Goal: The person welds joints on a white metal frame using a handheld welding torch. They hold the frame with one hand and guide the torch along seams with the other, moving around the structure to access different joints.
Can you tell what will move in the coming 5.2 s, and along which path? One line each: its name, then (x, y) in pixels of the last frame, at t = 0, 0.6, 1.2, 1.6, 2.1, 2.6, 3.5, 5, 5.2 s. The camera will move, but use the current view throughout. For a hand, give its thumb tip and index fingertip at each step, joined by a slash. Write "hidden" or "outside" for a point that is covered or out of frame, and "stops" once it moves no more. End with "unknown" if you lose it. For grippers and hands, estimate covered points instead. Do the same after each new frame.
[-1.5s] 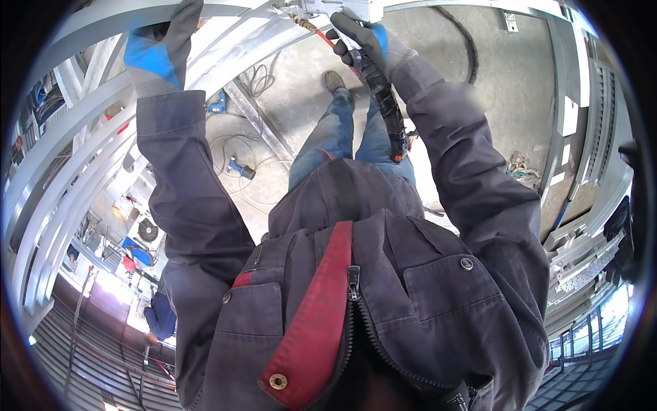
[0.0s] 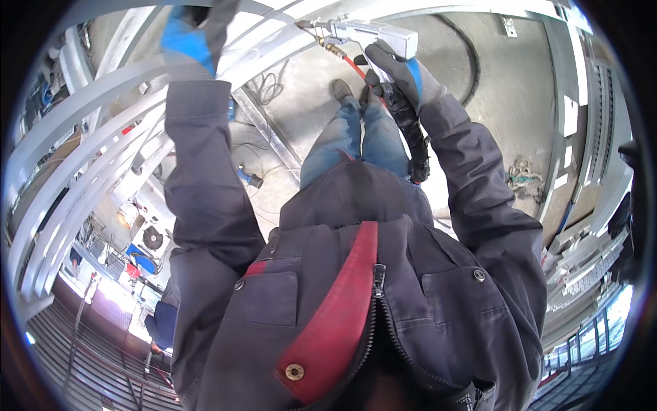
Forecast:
silver handheld welding torch: (374, 39) (296, 42) (296, 43) (297, 46) (297, 53) (261, 74) (243, 74) (242, 84) (248, 95)
left hand: outside (166, 64)/(153, 55) (177, 56)/(166, 44) (176, 58)/(166, 44) (177, 57)/(165, 44) (159, 117)/(150, 111) unknown
right hand: (368, 51)/(357, 60) (289, 52)/(290, 65) (285, 57)/(289, 69) (288, 57)/(290, 67) (287, 64)/(292, 78) (254, 91)/(255, 92) (233, 86)/(242, 96) (234, 97)/(247, 105) (243, 111)/(251, 117)

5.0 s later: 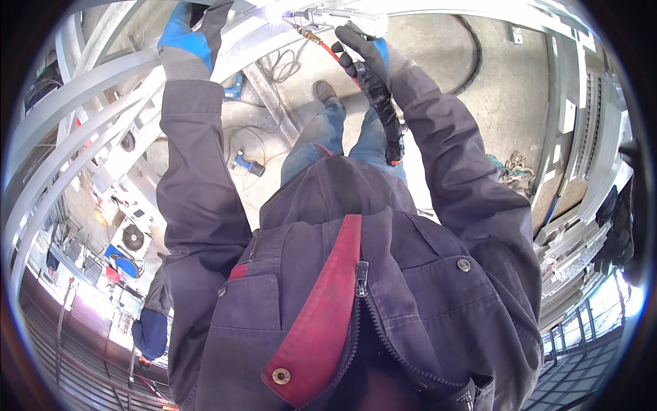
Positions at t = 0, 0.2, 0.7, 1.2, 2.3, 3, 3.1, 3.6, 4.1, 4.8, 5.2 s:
silver handheld welding torch: (347, 22) (355, 34) (368, 104) (318, 98) (277, 50) (272, 45) (273, 46) (275, 50) (288, 78) (272, 137) (258, 145)
left hand: (223, 2)/outside (222, 7)/outside (261, 124)/(248, 109) (198, 169)/(190, 156) (158, 53)/(143, 36) (161, 52)/(144, 37) (160, 53)/(144, 37) (157, 54)/(146, 37) (161, 50)/(149, 35) (159, 133)/(161, 128) (154, 101)/(163, 102)
right hand: (339, 30)/(337, 48) (349, 49)/(342, 62) (375, 132)/(365, 132) (316, 120)/(318, 122) (268, 60)/(267, 72) (263, 59)/(266, 73) (263, 59)/(267, 74) (266, 65)/(272, 73) (281, 92)/(279, 101) (266, 161)/(268, 159) (253, 168)/(256, 165)

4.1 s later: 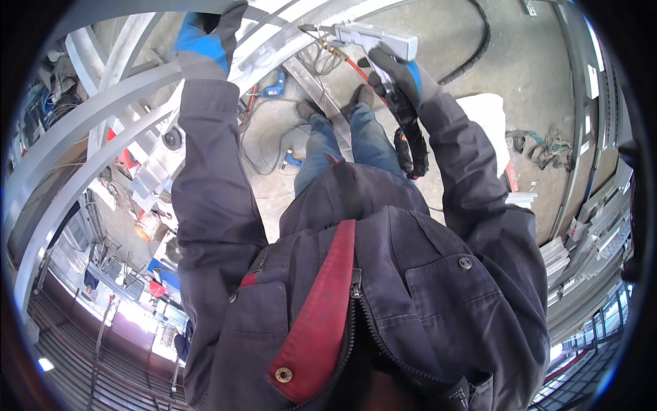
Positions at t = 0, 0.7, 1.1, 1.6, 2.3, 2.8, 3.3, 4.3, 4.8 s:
silver handheld welding torch: (376, 42) (370, 97) (356, 106) (371, 103) (332, 74) (295, 51) (297, 56) (299, 59) (294, 54)
left hand: (236, 9)/outside (217, 118)/(216, 115) (207, 86)/(214, 91) (208, 85)/(217, 85) (206, 94)/(214, 99) (208, 79)/(186, 64) (217, 69)/(206, 58) (210, 70)/(200, 59) (215, 69)/(204, 55)
right hand: (374, 53)/(365, 67) (366, 122)/(363, 125) (352, 130)/(349, 131) (367, 125)/(362, 125) (325, 93)/(331, 99) (285, 67)/(292, 75) (287, 72)/(292, 78) (288, 76)/(288, 70) (284, 70)/(287, 75)

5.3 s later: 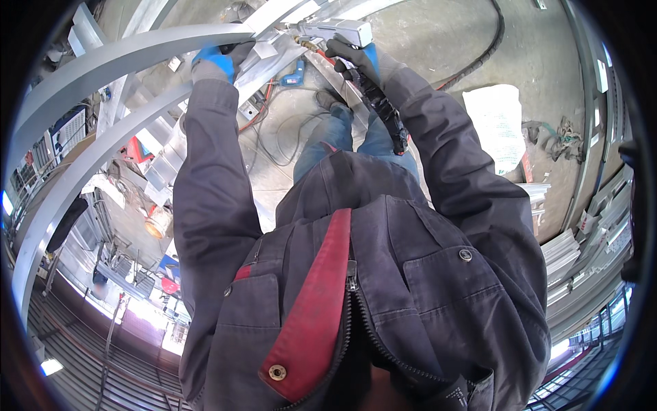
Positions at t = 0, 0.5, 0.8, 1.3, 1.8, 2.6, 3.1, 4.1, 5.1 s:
silver handheld welding torch: (338, 32) (339, 31) (338, 30) (342, 34) (384, 57) (370, 111) (258, 137) (227, 121) (224, 118)
left hand: (247, 47)/(230, 41) (250, 46)/(231, 37) (245, 48)/(224, 41) (253, 44)/(233, 35) (255, 40)/(241, 34) (219, 163)/(208, 154) (153, 105)/(129, 75) (165, 105)/(147, 67) (161, 107)/(146, 69)
right hand: (329, 45)/(328, 51) (329, 41)/(329, 52) (328, 42)/(333, 57) (333, 48)/(336, 60) (378, 75)/(372, 79) (388, 142)/(366, 118) (279, 158)/(278, 132) (241, 140)/(251, 127) (241, 137)/(248, 128)

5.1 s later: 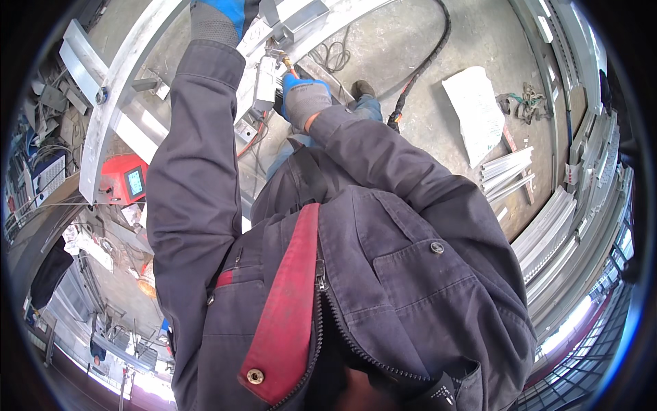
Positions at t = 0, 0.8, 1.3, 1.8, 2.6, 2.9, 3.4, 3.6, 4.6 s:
silver handheld welding torch: (267, 80) (267, 80) (271, 84) (289, 89) (370, 31) (362, 22) (351, 19) stops
right hand: (287, 99)/(293, 91) (288, 99)/(292, 98) (293, 102)/(295, 95) (305, 114)/(316, 97) (386, 56)/(392, 42) (382, 43)/(385, 32) (369, 39)/(374, 29) (364, 38)/(373, 27) (368, 34)/(373, 25)

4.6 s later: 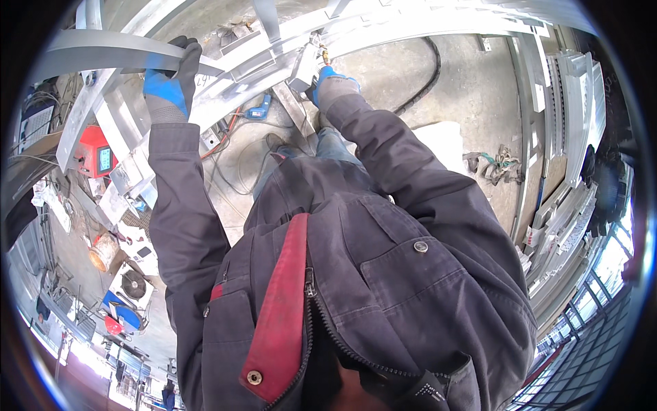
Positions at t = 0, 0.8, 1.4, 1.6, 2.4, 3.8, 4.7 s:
silver handheld welding torch: (305, 67) (306, 67) (311, 73) (335, 81) (389, 86) (396, 74) (399, 74)
square metal tube spacer: hidden hidden hidden hidden (266, 63) (253, 77) (262, 100)
left hand: (198, 48)/(186, 40) (197, 49)/(185, 41) (196, 48)/(184, 40) (194, 50)/(182, 41) (236, 76)/(235, 80) (231, 91)/(237, 93) (263, 127)/(255, 125)
right hand: (315, 89)/(326, 78) (311, 89)/(330, 82) (317, 96)/(335, 88) (336, 102)/(354, 95) (387, 107)/(397, 101) (393, 89)/(401, 87) (396, 88)/(402, 87)

